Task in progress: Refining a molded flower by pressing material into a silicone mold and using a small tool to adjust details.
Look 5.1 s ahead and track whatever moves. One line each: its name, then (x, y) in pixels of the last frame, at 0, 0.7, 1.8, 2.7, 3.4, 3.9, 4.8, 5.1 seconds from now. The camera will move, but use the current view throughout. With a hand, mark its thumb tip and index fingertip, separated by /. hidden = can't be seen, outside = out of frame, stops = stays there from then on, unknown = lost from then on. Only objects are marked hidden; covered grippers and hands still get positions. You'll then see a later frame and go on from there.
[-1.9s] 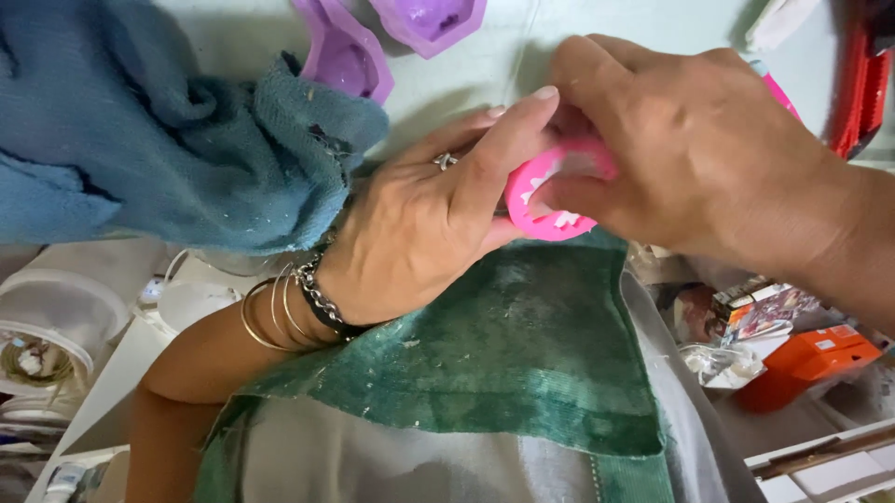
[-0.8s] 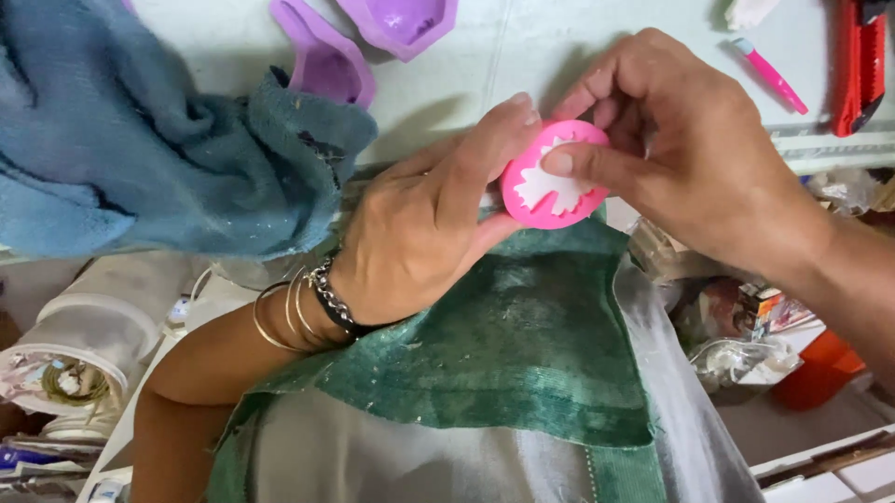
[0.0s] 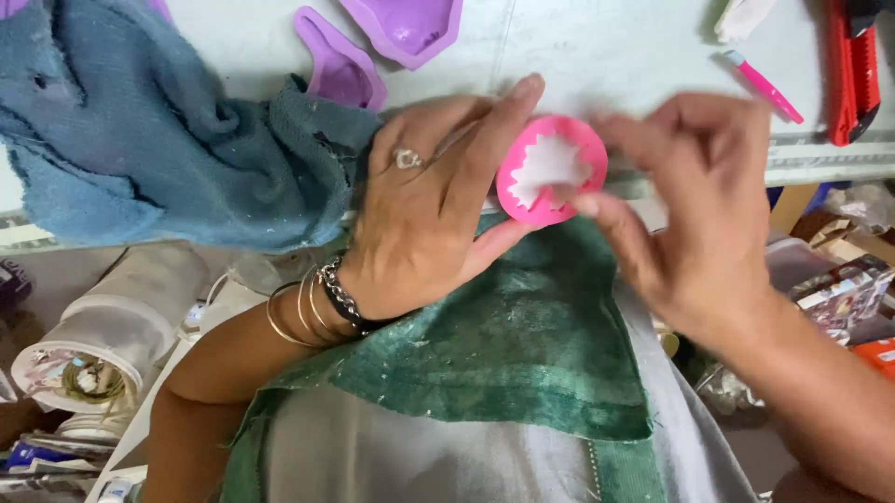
round pink silicone flower mold with white clay: (551, 170) (563, 161) (556, 140) (561, 128) stops
small pink sculpting tool with gray tip: (764, 87) (764, 87) (636, 179) (569, 161) (589, 176) (585, 174) (574, 188) (569, 194)
left hand: (566, 204)/(526, 97) (565, 188)/(537, 99) (547, 177)/(545, 140) (547, 168)/(544, 141) (550, 160)/(550, 138) (542, 154)/(550, 138) (549, 194)/(482, 164) (544, 190)/(486, 157)
right hand: (567, 202)/(603, 111) (544, 254)/(550, 146) (656, 176)/(647, 164) (584, 173)/(581, 161) (614, 179)/(599, 179) (605, 172)/(601, 174) (604, 188)/(593, 184) (602, 187)/(587, 184)

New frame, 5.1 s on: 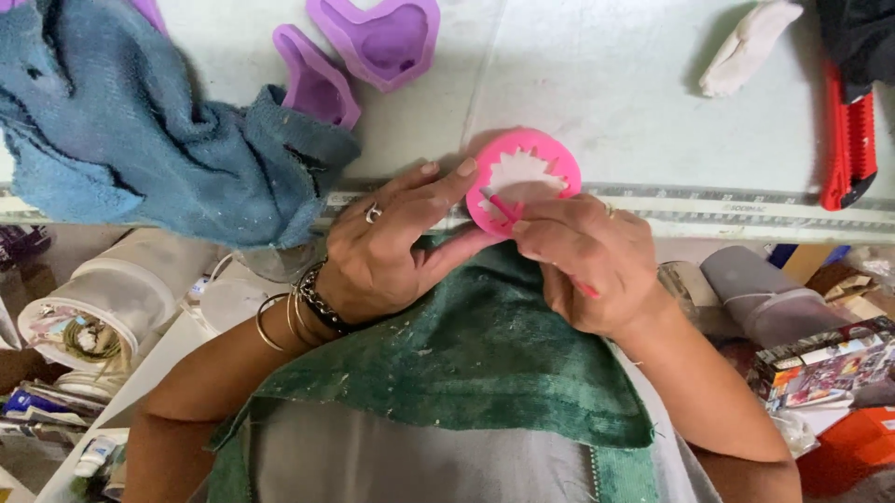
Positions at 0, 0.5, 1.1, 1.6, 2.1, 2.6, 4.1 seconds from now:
small pink sculpting tool with gray tip: (534, 236) (546, 237) (536, 232) (546, 227) (546, 217) (535, 218) (554, 204)
right hand: (548, 240)/(535, 235) (549, 243)/(555, 236) (548, 237)/(571, 246) (555, 219)/(563, 227) (554, 209)/(547, 211) (548, 214)/(566, 246) (575, 203)/(549, 203)

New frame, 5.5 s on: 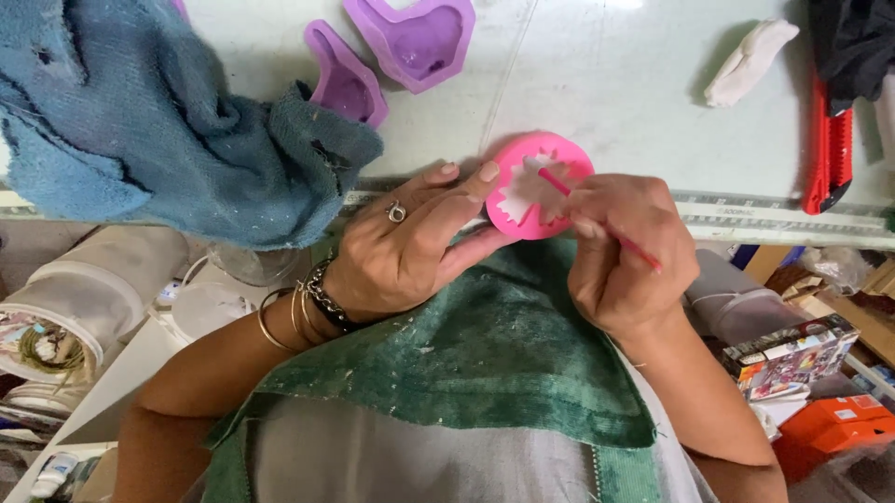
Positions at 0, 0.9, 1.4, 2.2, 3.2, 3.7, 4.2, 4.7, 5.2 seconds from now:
small pink sculpting tool with gray tip: (590, 212) (593, 211) (595, 223) (623, 253) (560, 207) (629, 278) (533, 258) (536, 255) (628, 230)
left hand: (523, 239)/(467, 192) (524, 237)/(467, 193) (530, 232)/(525, 123) (591, 242)/(506, 105) (547, 220)/(506, 129) (555, 225)/(501, 138) (561, 237)/(497, 146) (521, 239)/(534, 134) (578, 228)/(536, 153)
right hand: (594, 222)/(643, 239) (591, 213)/(592, 194) (592, 227)/(601, 214) (613, 260)/(615, 250) (566, 228)/(567, 221) (626, 293)/(625, 276) (557, 242)/(568, 263) (553, 232)/(558, 237) (637, 237)/(629, 222)

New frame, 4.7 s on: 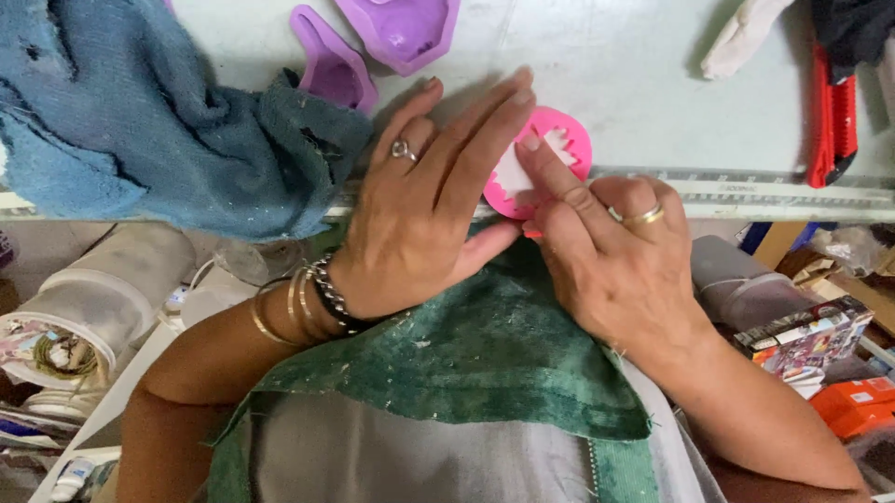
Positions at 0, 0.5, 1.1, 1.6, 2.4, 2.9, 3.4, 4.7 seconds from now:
small pink sculpting tool with gray tip: (533, 232) (624, 200) (571, 189) (575, 188) (586, 205) (566, 193) (583, 208) (634, 237)
left hand: (519, 220)/(524, 105) (575, 204)/(527, 125) (552, 209)/(512, 137) (549, 218)/(505, 146) (564, 231)/(515, 125) (572, 214)/(514, 115) (571, 223)/(513, 117) (580, 210)/(516, 125)
right hand: (549, 207)/(555, 213) (633, 206)/(625, 192) (574, 184)/(568, 185) (575, 191)/(574, 175) (596, 225)/(604, 209) (579, 213)/(586, 247) (588, 215)/(580, 199) (642, 251)/(628, 234)

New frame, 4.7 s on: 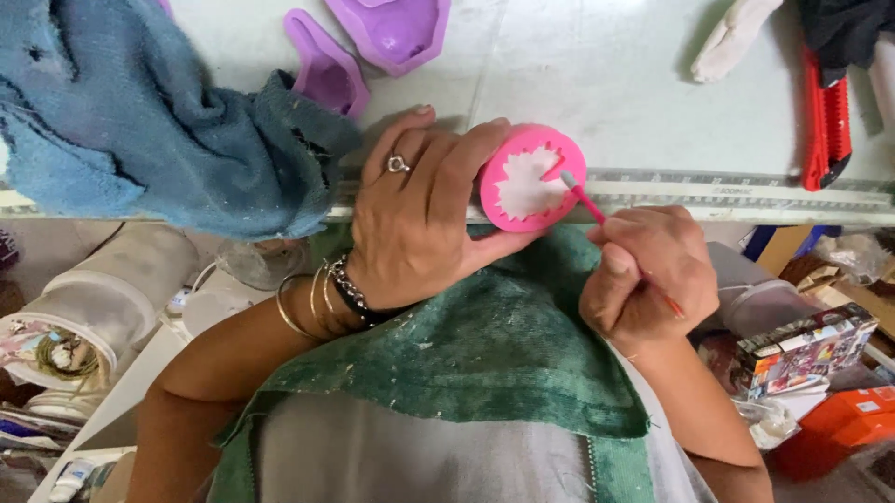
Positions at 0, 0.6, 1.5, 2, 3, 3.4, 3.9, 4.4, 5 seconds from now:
small pink sculpting tool with gray tip: (618, 239) (578, 203) (548, 251) (536, 260) (586, 217) (563, 210) (558, 216) (578, 211) (605, 232)
left hand: (567, 213)/(499, 129) (556, 214)/(516, 127) (524, 210)/(521, 123) (516, 210)/(526, 129) (547, 215)/(498, 120) (551, 208)/(503, 122) (550, 208)/(500, 123) (548, 218)/(502, 123) (532, 233)/(535, 154)
right hand: (624, 253)/(612, 237) (569, 201)/(583, 195) (530, 237)/(536, 228) (528, 242)/(540, 255) (584, 221)/(591, 210) (554, 212)/(569, 199) (550, 215)/(564, 206) (570, 208)/(588, 196) (601, 229)/(603, 213)

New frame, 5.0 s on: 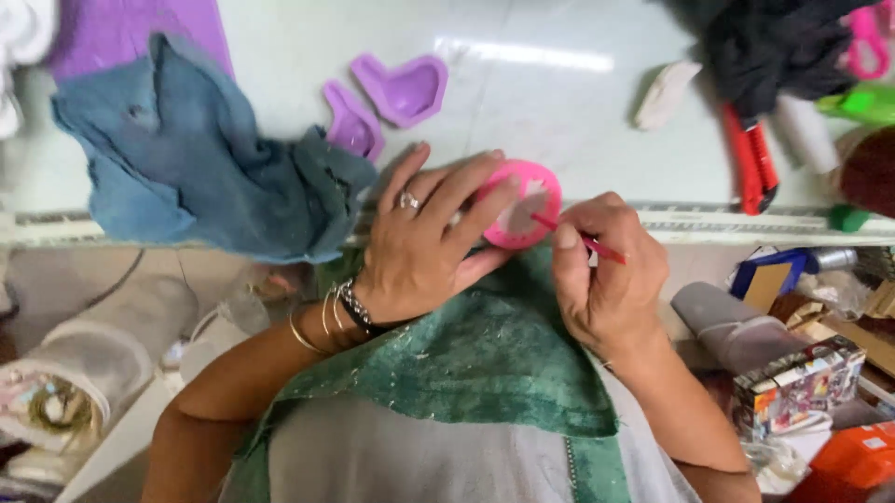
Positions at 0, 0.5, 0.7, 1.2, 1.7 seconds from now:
small pink sculpting tool with gray tip: (573, 236) (703, 224) (635, 228) (601, 204) (564, 222)
left hand: (521, 250)/(516, 181) (529, 229)/(520, 188) (533, 237)/(524, 189) (534, 235)/(484, 156) (522, 228)/(472, 154)
right hand: (569, 232)/(572, 222) (707, 225)/(697, 217) (632, 229)/(631, 223) (599, 200)/(593, 193) (561, 223)/(563, 217)

